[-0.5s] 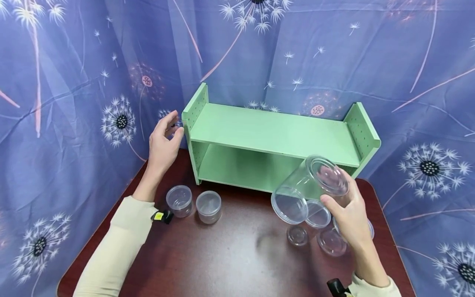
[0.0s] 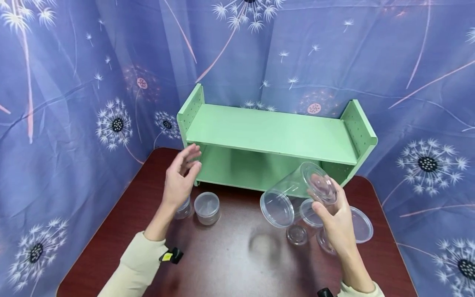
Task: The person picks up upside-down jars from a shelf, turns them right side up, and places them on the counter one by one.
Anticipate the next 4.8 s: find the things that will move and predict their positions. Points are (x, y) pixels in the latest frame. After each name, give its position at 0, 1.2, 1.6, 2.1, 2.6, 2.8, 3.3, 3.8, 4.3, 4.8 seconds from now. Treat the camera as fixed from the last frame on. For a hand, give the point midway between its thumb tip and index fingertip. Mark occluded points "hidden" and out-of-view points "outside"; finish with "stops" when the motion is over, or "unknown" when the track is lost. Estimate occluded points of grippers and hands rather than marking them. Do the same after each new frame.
tall clear plastic jar with lid: (298, 196) (276, 203) (269, 205) (266, 207) (258, 205) (256, 205) (246, 201) (233, 192) (220, 183) (214, 175)
left hand: (200, 154) (244, 209) (246, 214) (247, 216) (238, 208) (235, 207) (223, 200) (211, 193) (196, 182) (188, 169)
right hand: (321, 190) (302, 197) (295, 200) (295, 200) (295, 199) (297, 198) (312, 192) (355, 170) (386, 147) (381, 134)

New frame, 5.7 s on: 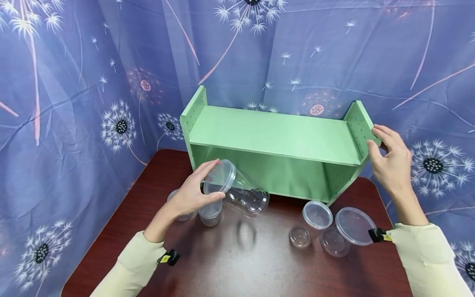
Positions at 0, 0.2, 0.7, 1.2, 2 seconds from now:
tall clear plastic jar with lid: (237, 190) (241, 192) (246, 198) (251, 210) (257, 214)
left hand: (225, 176) (231, 178) (243, 186) (253, 195) (261, 205)

